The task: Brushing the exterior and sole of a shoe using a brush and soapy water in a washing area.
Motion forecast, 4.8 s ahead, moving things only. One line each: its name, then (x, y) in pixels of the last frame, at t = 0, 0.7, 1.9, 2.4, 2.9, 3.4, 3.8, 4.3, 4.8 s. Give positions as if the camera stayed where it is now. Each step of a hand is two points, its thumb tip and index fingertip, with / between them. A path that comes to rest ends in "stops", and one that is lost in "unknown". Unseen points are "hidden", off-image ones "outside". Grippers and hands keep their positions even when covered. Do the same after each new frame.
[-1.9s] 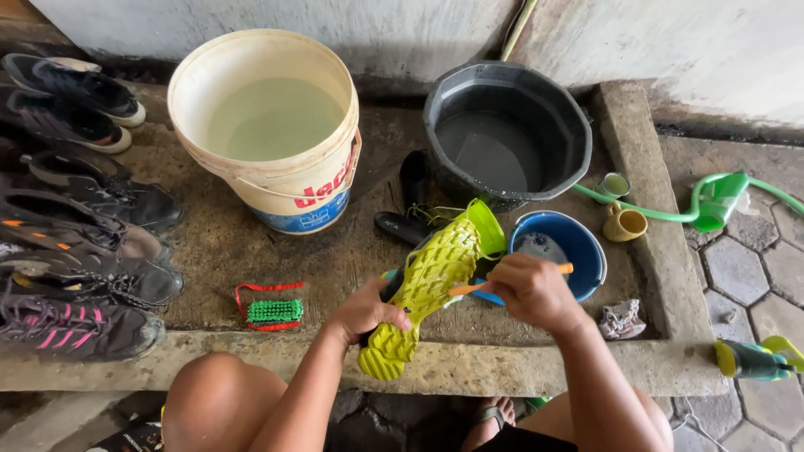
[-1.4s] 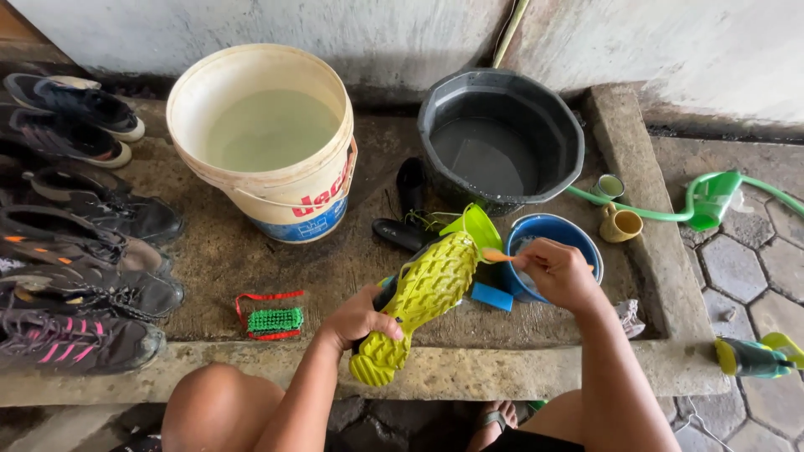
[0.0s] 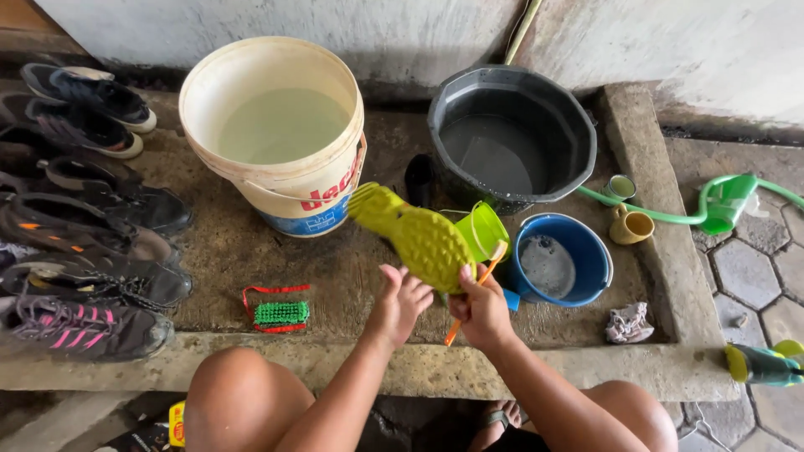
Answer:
teal and black shoe with lime-yellow sole: (415, 236) (361, 218) (363, 224) (361, 223) (359, 225) (354, 223) (358, 224) (367, 228) (407, 229)
orange toothbrush: (475, 294) (446, 295) (442, 294) (443, 299) (442, 301) (473, 312) (447, 305) (471, 311) (486, 295)
left hand: (378, 258)/(417, 249) (416, 228)/(375, 228) (401, 242)/(374, 230) (401, 242)/(374, 234) (399, 243)/(371, 232) (393, 239)/(369, 234) (397, 241)/(371, 232) (402, 243)/(378, 238) (451, 255)/(407, 250)
right hand: (467, 268)/(462, 266) (448, 290)/(440, 316) (438, 294)/(441, 311) (441, 300)/(445, 318) (440, 300)/(448, 318) (456, 305)/(463, 317) (444, 306)/(451, 324) (449, 308)/(459, 315) (453, 299)/(474, 305)

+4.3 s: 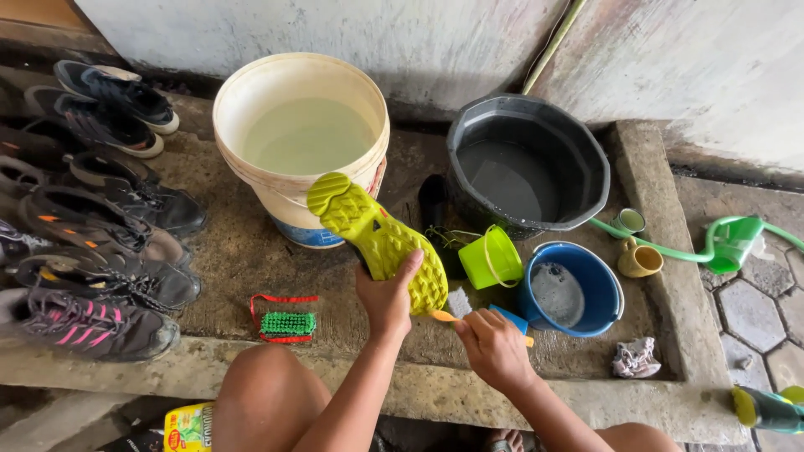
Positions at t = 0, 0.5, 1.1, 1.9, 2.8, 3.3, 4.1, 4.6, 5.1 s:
teal and black shoe with lime-yellow sole: (379, 240) (418, 242) (410, 244) (399, 243) (371, 237) (391, 239) (389, 239) (394, 233) (400, 233)
orange toothbrush: (479, 328) (495, 312) (507, 302) (488, 330) (458, 346) (456, 331) (459, 324) (470, 353) (466, 352)
left hand: (414, 256)/(389, 250) (462, 270)/(417, 263) (448, 267)/(404, 259) (442, 257)/(406, 262) (405, 251)/(382, 245) (424, 260)/(401, 253) (422, 259)/(400, 251) (424, 259)/(407, 245) (433, 265)/(412, 249)
right hand: (457, 323)/(467, 331) (461, 314)/(482, 322) (480, 300)/(489, 311) (473, 335)/(484, 343) (449, 332)/(451, 354) (448, 314)/(447, 340) (454, 322)/(454, 349) (452, 362)/(446, 311) (448, 355)/(445, 313)

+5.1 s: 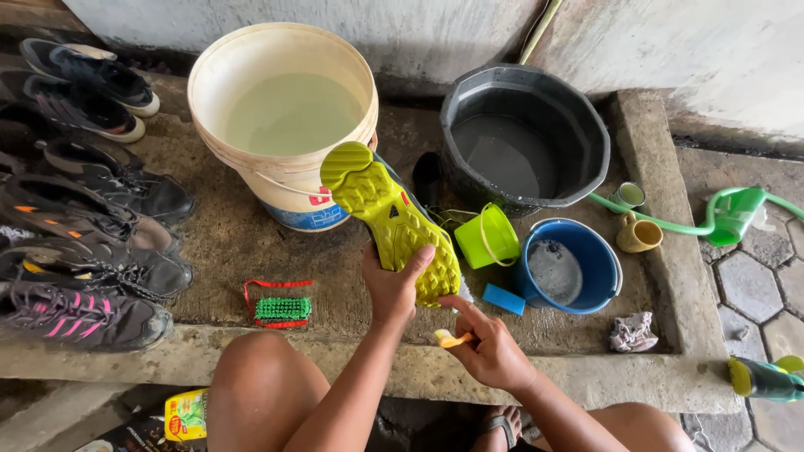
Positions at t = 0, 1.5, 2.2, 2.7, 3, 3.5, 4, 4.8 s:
teal and black shoe with lime-yellow sole: (392, 218) (388, 217) (377, 218) (385, 217) (390, 216) (389, 216) (382, 217) (372, 219)
orange toothbrush: (462, 338) (455, 316) (449, 324) (454, 332) (460, 328) (457, 334) (449, 308) (450, 313)
left hand: (427, 251)/(405, 235) (425, 250)/(402, 232) (412, 245)/(390, 230) (423, 248)/(398, 229) (428, 252)/(402, 231) (426, 251)/(401, 229) (416, 240)/(393, 231) (405, 239)/(380, 232)
right hand: (444, 341)/(441, 298) (451, 313)/(447, 332) (434, 328)/(441, 306) (439, 328)/(440, 295) (439, 323)/(440, 303) (443, 330)/(439, 298) (450, 306)/(448, 328) (450, 310)/(449, 334)

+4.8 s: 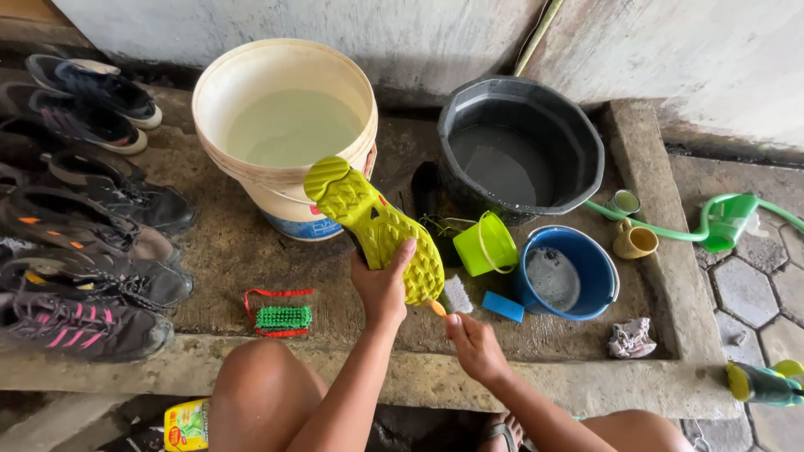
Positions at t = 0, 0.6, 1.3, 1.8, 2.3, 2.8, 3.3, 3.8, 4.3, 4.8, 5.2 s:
teal and black shoe with lime-yellow sole: (376, 226) (404, 236) (420, 256) (433, 262) (442, 270) (448, 280) (456, 278) (457, 279) (455, 275) (457, 256) (457, 270)
orange toothbrush: (451, 320) (480, 317) (479, 326) (507, 305) (494, 316) (534, 282) (515, 293) (507, 299) (515, 285) (494, 310) (500, 292)
left hand: (408, 246)/(383, 238) (445, 256)/(402, 253) (446, 259)/(424, 270) (458, 272)/(430, 276) (460, 281)/(427, 280) (469, 298)/(432, 284) (473, 327)/(432, 281) (473, 320)/(433, 278) (471, 318)/(430, 277) (444, 309)/(420, 271) (456, 317)/(428, 289)
right hand: (451, 317)/(449, 341) (448, 320)/(470, 323) (452, 329)/(475, 337) (478, 304)/(499, 314) (469, 312)/(492, 321) (502, 277)/(526, 290) (482, 288)/(507, 309) (474, 288)/(492, 304) (483, 269)/(501, 291) (462, 292)/(482, 314) (476, 278)/(489, 302)

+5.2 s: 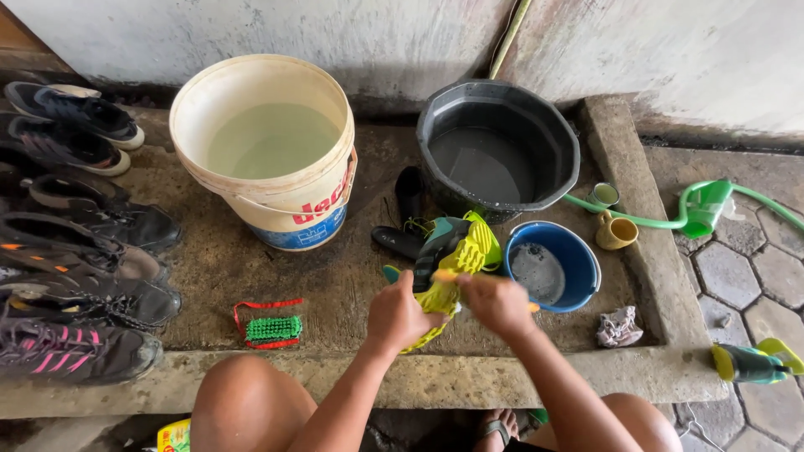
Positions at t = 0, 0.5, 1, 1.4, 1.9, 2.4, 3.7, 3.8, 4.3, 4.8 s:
teal and black shoe with lime-yellow sole: (442, 271) (437, 273) (440, 257) (444, 255) (441, 250) (426, 241) (446, 244) (444, 246) (454, 252) (451, 258)
orange toothbrush: (485, 290) (495, 291) (468, 290) (478, 292) (476, 277) (446, 298) (480, 297) (497, 280) (494, 286) (529, 260)
left hand: (444, 317)/(415, 291) (450, 308)/(418, 273) (458, 307)/(440, 249) (449, 310)/(436, 250) (457, 307)/(434, 243) (431, 293)/(409, 236) (426, 313)/(440, 255) (428, 313)/(438, 253) (432, 317)/(439, 253) (432, 319)/(439, 260)
right hand: (461, 278)/(475, 301) (468, 284)/(490, 304) (445, 299)/(451, 280) (448, 295)/(460, 277) (447, 295)/(467, 262) (449, 309)/(450, 318) (465, 297)/(467, 308) (485, 278)/(483, 288) (475, 282)/(479, 294) (509, 251)/(512, 259)

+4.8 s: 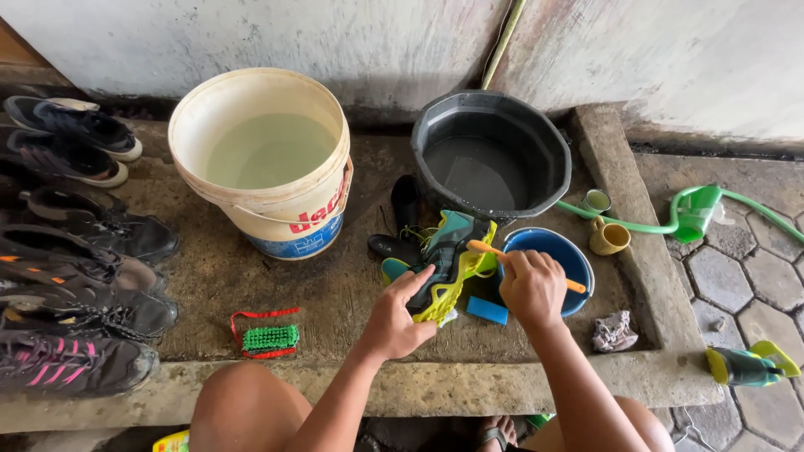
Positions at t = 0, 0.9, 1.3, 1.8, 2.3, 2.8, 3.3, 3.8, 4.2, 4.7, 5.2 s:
teal and black shoe with lime-yellow sole: (447, 264) (452, 276) (442, 276) (422, 291) (427, 312) (418, 305) (416, 314) (418, 329) (415, 333) (417, 339) (412, 331)
orange toothbrush: (525, 265) (496, 302) (473, 295) (460, 330) (467, 290) (467, 292) (477, 287) (462, 308) (471, 298) (476, 298) (470, 305)
left hand: (429, 325)/(436, 266) (451, 314)/(433, 260) (463, 331)/(438, 259) (435, 294)/(414, 250) (391, 265)/(425, 266) (374, 261)/(407, 255) (378, 256)/(409, 261) (398, 263)/(420, 275) (408, 267)/(418, 279) (405, 268)/(416, 274) (398, 259)/(409, 275)
right hand: (505, 256)/(508, 264) (493, 258)/(486, 263) (453, 268)/(467, 268) (446, 286)/(441, 309) (450, 287)/(452, 292) (446, 286)/(451, 293) (455, 289)/(459, 292) (435, 316)/(448, 318) (448, 305)/(460, 313) (450, 307)/(465, 316) (449, 315)/(459, 321)

